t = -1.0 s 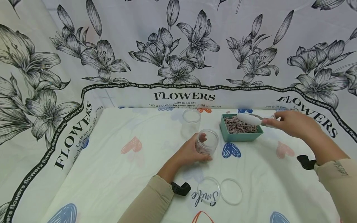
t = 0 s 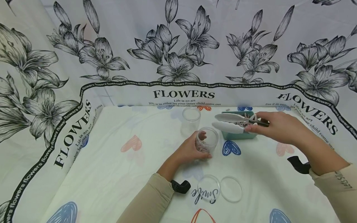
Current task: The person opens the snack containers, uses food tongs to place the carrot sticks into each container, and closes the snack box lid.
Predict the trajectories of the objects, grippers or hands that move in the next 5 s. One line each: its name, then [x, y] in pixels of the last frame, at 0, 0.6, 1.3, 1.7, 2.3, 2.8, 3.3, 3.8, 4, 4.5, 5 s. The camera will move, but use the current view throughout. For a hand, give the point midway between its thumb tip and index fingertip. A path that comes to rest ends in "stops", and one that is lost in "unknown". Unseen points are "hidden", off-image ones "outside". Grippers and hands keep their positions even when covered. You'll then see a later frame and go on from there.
white-tipped food tongs: [241, 123] [250, 120] [251, 119] [261, 114] [267, 109] [267, 107] [259, 111] [241, 129] [238, 130] [229, 130] [229, 131]
bunch of pinkish snack sticks: hidden hidden hidden hidden [241, 109] [240, 107] [223, 113] [209, 133] [207, 133] [203, 135] [204, 139]
right hand: [247, 126] [256, 122] [253, 119] [266, 115] [276, 110] [278, 112] [272, 114] [253, 132] [246, 134] [235, 134] [235, 134]

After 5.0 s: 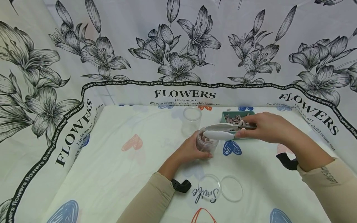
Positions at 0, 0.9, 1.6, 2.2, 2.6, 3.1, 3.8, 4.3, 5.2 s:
white-tipped food tongs: [230, 131] [258, 122] [250, 119] [262, 111] [262, 107] [259, 103] [232, 122] [232, 135] [249, 132]
bunch of pinkish snack sticks: hidden hidden hidden hidden [241, 110] [238, 108] [210, 123] [206, 136] hidden
right hand: [236, 134] [268, 123] [253, 119] [268, 113] [268, 107] [266, 105] [241, 127] [239, 139] [255, 138]

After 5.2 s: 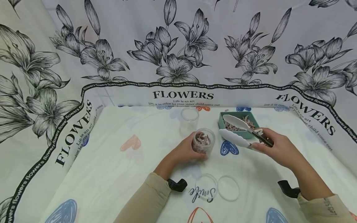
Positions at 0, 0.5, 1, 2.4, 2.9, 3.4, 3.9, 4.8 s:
white-tipped food tongs: [245, 133] [240, 154] [240, 162] [242, 161] [260, 138] [252, 122] [246, 123] [246, 123]
clear plastic jar: [203, 143] [174, 143] [147, 123] stops
clear plastic jar: [189, 121] [189, 121] [189, 121] [191, 124] [190, 138] stops
left hand: [202, 146] [174, 145] [145, 123] [191, 120] [189, 134] stops
right hand: [251, 138] [244, 157] [244, 163] [245, 161] [264, 139] [258, 121] [251, 122] [250, 122]

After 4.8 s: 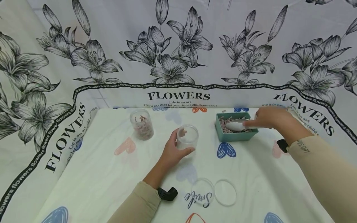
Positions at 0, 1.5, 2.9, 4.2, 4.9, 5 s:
white-tipped food tongs: [243, 125] [250, 112] [206, 128] [212, 131] [231, 114] [239, 113]
bunch of pinkish snack sticks: hidden [227, 112] [184, 130] hidden hidden hidden
right hand: [248, 123] [257, 115] [210, 133] [220, 136] [239, 115] [248, 113]

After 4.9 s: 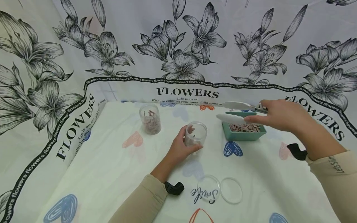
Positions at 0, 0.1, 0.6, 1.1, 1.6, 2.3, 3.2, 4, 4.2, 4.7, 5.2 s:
white-tipped food tongs: [243, 113] [250, 112] [257, 124] [258, 124] [260, 112] [220, 124] [229, 118] [251, 124] [245, 125] [241, 125] [241, 125]
right hand: [251, 114] [260, 113] [266, 122] [262, 123] [265, 112] [226, 125] [237, 121] [257, 123] [250, 123] [247, 122] [246, 121]

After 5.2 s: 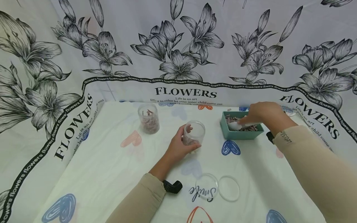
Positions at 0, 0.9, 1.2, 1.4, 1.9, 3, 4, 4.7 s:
white-tipped food tongs: [238, 124] [259, 116] [249, 112] [232, 116] [215, 126] hidden [251, 125] [253, 113]
bunch of pinkish snack sticks: hidden [237, 114] [225, 110] [207, 116] [191, 128] hidden hidden hidden
right hand: [243, 121] [264, 118] [258, 115] [238, 118] [221, 128] unknown

